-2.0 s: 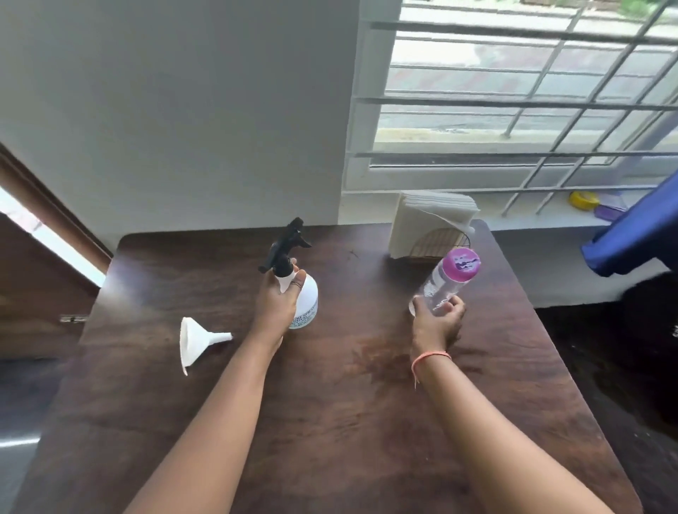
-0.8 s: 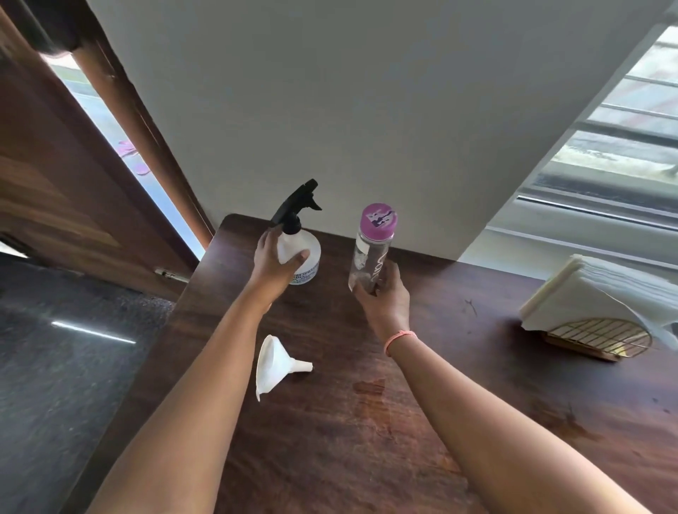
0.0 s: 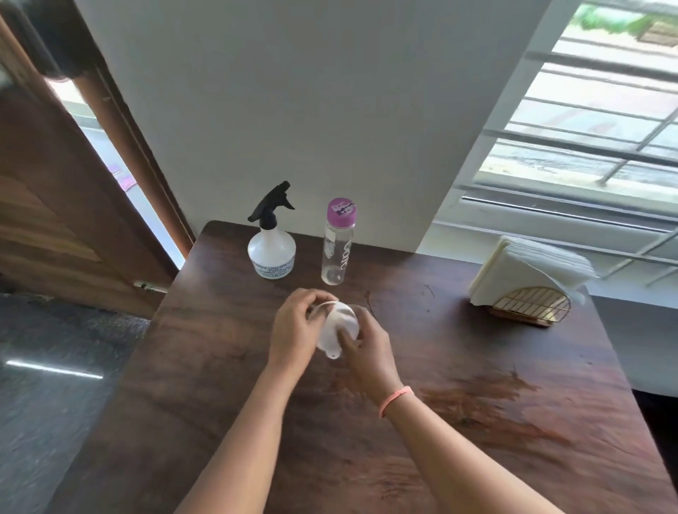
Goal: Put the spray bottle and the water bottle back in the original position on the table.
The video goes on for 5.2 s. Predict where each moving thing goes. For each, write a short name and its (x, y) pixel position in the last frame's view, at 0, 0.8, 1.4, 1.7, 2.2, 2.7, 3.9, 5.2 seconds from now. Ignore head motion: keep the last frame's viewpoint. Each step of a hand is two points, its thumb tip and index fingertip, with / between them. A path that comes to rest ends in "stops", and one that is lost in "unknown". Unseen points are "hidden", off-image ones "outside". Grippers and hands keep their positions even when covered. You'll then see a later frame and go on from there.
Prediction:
white spray bottle with black nozzle: (271, 243) (271, 243) (271, 243) (274, 241) (268, 288) (450, 426) outside outside
white plastic funnel: (338, 326) (405, 288) (402, 280) stops
left hand: (328, 310)/(335, 305) (372, 296)/(378, 287) (290, 269)/(283, 264) (294, 259)/(249, 229) (302, 301)/(246, 283) (481, 471)/(426, 408) outside (438, 477)/(455, 480)
right hand: (341, 330)/(339, 317) (428, 293)/(412, 273) (411, 285)/(413, 263) (401, 298)/(432, 276) (369, 326)/(399, 299) (438, 348)/(456, 350) outside outside

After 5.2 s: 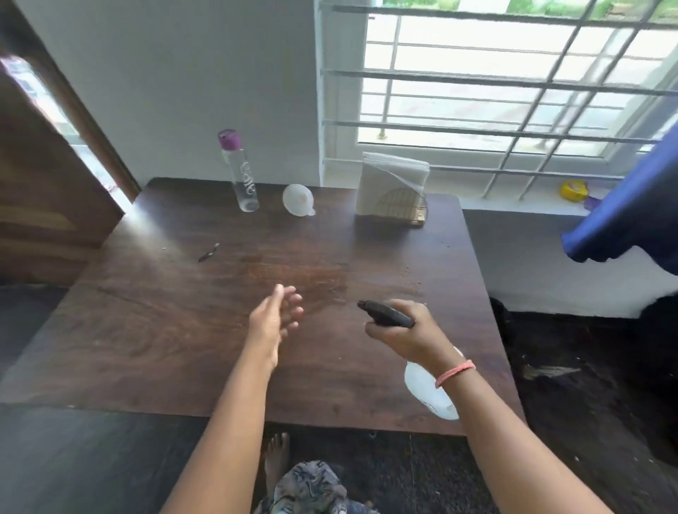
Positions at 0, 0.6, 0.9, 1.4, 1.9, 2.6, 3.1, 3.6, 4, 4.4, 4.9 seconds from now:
white spray bottle with black nozzle: (426, 369) (338, 327) (306, 301) (297, 285) (349, 298) (386, 338) (304, 295) (195, 208) (183, 180) (198, 189) (189, 189)
left hand: (282, 289)/(296, 292) (148, 263)/(172, 259) (107, 243)/(132, 239) (107, 217)/(132, 219) (153, 209)/(173, 212) (211, 218)/(223, 220) (157, 215)/(169, 214) (213, 246)/(205, 209) (199, 199)/(182, 174) (205, 210)/(197, 180) (198, 215)/(174, 180)
right hand: (368, 326)/(386, 330) (287, 293)/(308, 299) (249, 277)/(271, 280) (259, 246)/(277, 256) (315, 253)/(331, 264) (339, 296)/(350, 302) (255, 261)/(266, 267) (173, 163)/(175, 158) (172, 187)/(191, 162) (223, 204)/(231, 191) (254, 208)/(262, 199)

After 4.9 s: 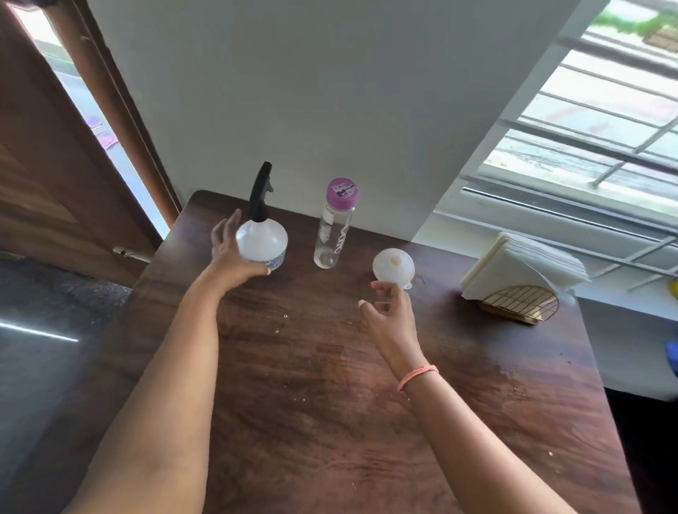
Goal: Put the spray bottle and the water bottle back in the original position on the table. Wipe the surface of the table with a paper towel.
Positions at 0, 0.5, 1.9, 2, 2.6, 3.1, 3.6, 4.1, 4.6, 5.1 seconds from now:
white paper towel: hidden hidden (566, 316) (563, 335) (528, 361) (530, 359) (568, 392) (566, 398) (552, 402) (555, 400)
left hand: (268, 274)/(240, 216) (418, 298)/(428, 288) (541, 302)/(551, 297) (534, 322)/(542, 319) (502, 350)/(489, 359) (497, 351)/(487, 335) (566, 382)/(559, 367) (558, 366)/(567, 375) (547, 355)/(557, 380) (564, 371)/(560, 374)
right hand: (363, 299)/(372, 284) (512, 305)/(514, 293) (588, 310)/(610, 289) (578, 317)/(615, 287) (558, 345)/(562, 365) (573, 339)/(578, 346) (568, 366)/(579, 376) (566, 367)/(563, 367) (558, 391)/(565, 368) (578, 372)/(561, 367)

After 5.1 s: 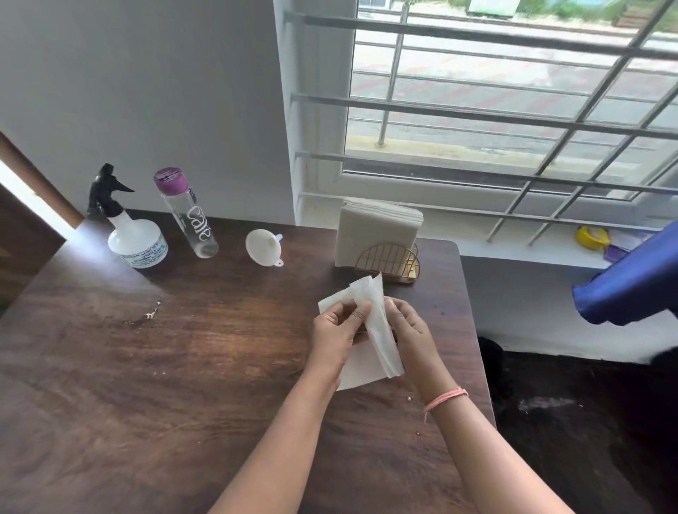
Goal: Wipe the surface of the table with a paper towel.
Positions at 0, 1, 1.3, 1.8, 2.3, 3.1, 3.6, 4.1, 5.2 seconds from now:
white paper towel: (366, 334) (359, 328) (363, 326) (355, 366) (337, 363) (314, 358) (349, 356) (308, 325) (189, 306)
left hand: (370, 305)/(372, 310) (363, 299)/(361, 311) (312, 298)/(312, 310) (280, 337)/(268, 316) (305, 365)/(306, 337) (205, 335)/(202, 315) (160, 329)/(162, 311) (170, 331)/(167, 313) (118, 322)/(127, 304)
right hand: (382, 304)/(372, 303) (359, 310)/(353, 311) (409, 307)/(401, 315) (399, 361)/(410, 328) (349, 353)/(365, 334) (314, 373)/(308, 342) (340, 363)/(359, 349) (297, 345)/(315, 315) (170, 321)/(193, 295)

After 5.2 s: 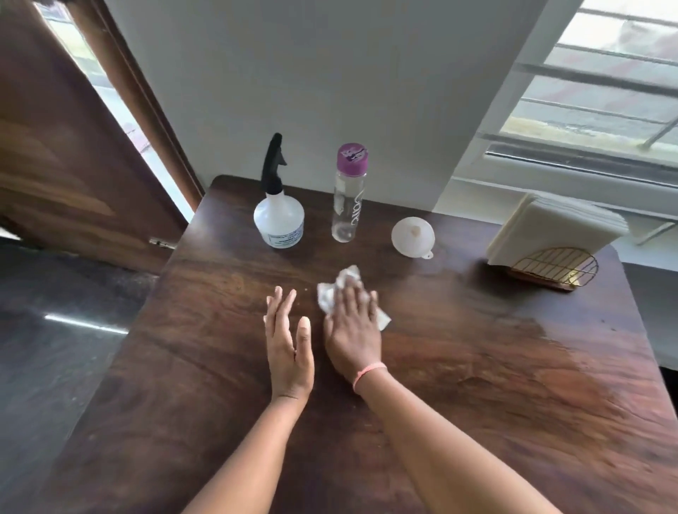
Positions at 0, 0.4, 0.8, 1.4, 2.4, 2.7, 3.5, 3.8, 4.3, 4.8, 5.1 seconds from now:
white paper towel: (344, 297) (356, 305) (204, 317) (403, 303) (459, 419) (360, 455) (268, 383) (282, 372) (306, 354) (329, 336) (200, 360)
left hand: (300, 315)/(292, 292) (200, 320)/(214, 306) (195, 321)/(196, 307) (197, 326)/(211, 312) (213, 387)/(200, 361) (209, 386)/(198, 364) (156, 351)/(153, 330) (146, 322)/(150, 304) (123, 292)/(141, 281) (120, 299)/(145, 294) (115, 306)/(142, 303)
right hand: (332, 313)/(342, 284) (363, 311)/(370, 284) (211, 359)/(204, 326) (387, 322)/(403, 301) (440, 451)/(458, 420) (360, 496)/(371, 449) (268, 406)/(280, 370) (372, 337)/(399, 323) (125, 361)/(128, 323) (296, 374)/(320, 344) (159, 415)/(184, 371)

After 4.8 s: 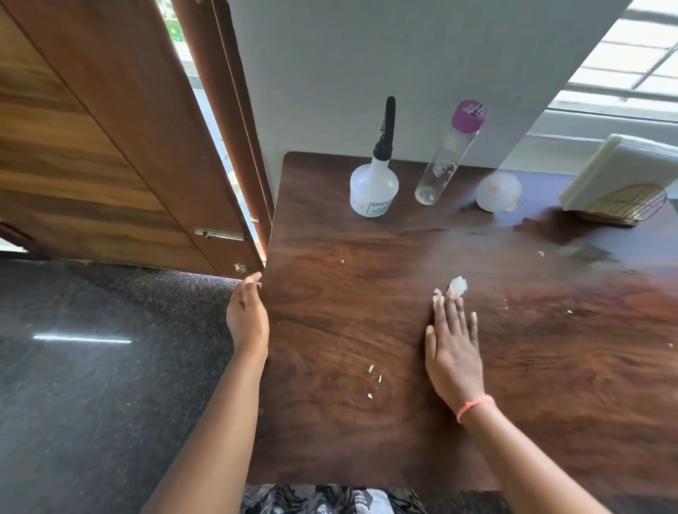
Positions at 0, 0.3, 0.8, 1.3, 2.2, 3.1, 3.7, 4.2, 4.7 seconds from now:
white paper towel: (453, 289) (347, 326) (418, 338) (408, 392) (341, 395) (468, 331) (283, 376) (284, 345) (424, 277)
left hand: (247, 281)/(264, 275) (244, 288)/(262, 283) (249, 317)/(260, 305) (253, 323)/(263, 315) (248, 320)/(265, 319) (245, 318)/(268, 321) (225, 317)/(259, 314) (182, 315)/(235, 301) (245, 261)/(275, 261)
right hand: (432, 327)/(441, 299) (325, 380)/(333, 339) (417, 363)/(406, 341) (421, 423)/(390, 404) (349, 414)/(337, 391) (475, 343)/(465, 330) (297, 383)/(285, 387) (277, 374)/(265, 363) (432, 295)/(418, 287)

